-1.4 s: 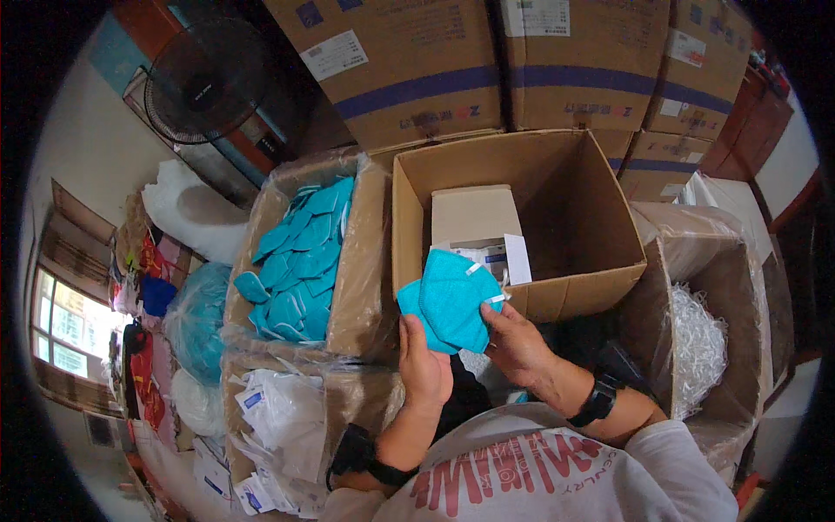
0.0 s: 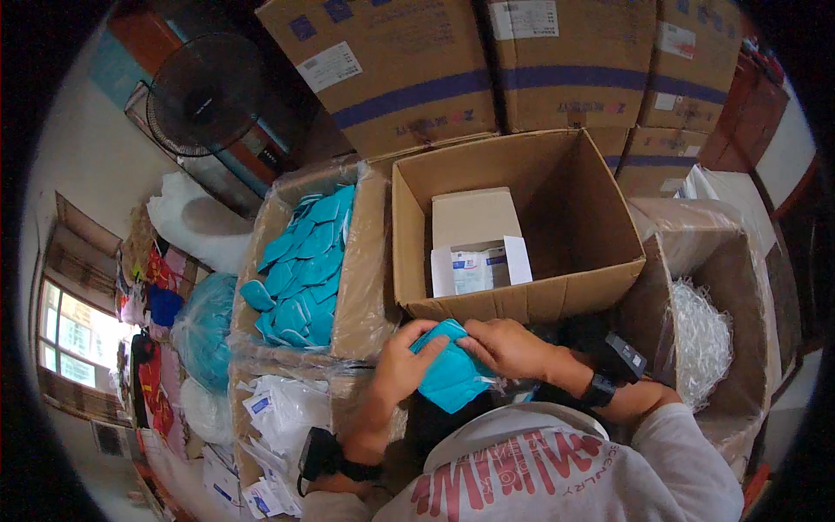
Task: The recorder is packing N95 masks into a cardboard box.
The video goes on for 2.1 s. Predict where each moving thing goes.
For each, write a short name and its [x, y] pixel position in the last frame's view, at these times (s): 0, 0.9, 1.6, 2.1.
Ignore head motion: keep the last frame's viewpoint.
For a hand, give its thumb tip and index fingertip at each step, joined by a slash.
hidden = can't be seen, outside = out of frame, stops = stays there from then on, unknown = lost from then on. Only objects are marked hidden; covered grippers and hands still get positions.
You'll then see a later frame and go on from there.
teal N95 masks with white straps: [450, 367] [363, 348] [442, 428] [493, 444]
left hand: [441, 337]/[440, 324] [348, 289]/[350, 302] [474, 404]/[477, 400] [507, 450]/[510, 447]
right hand: [463, 346]/[473, 340] [511, 320]/[512, 338] [478, 413]/[479, 410] [549, 434]/[560, 435]

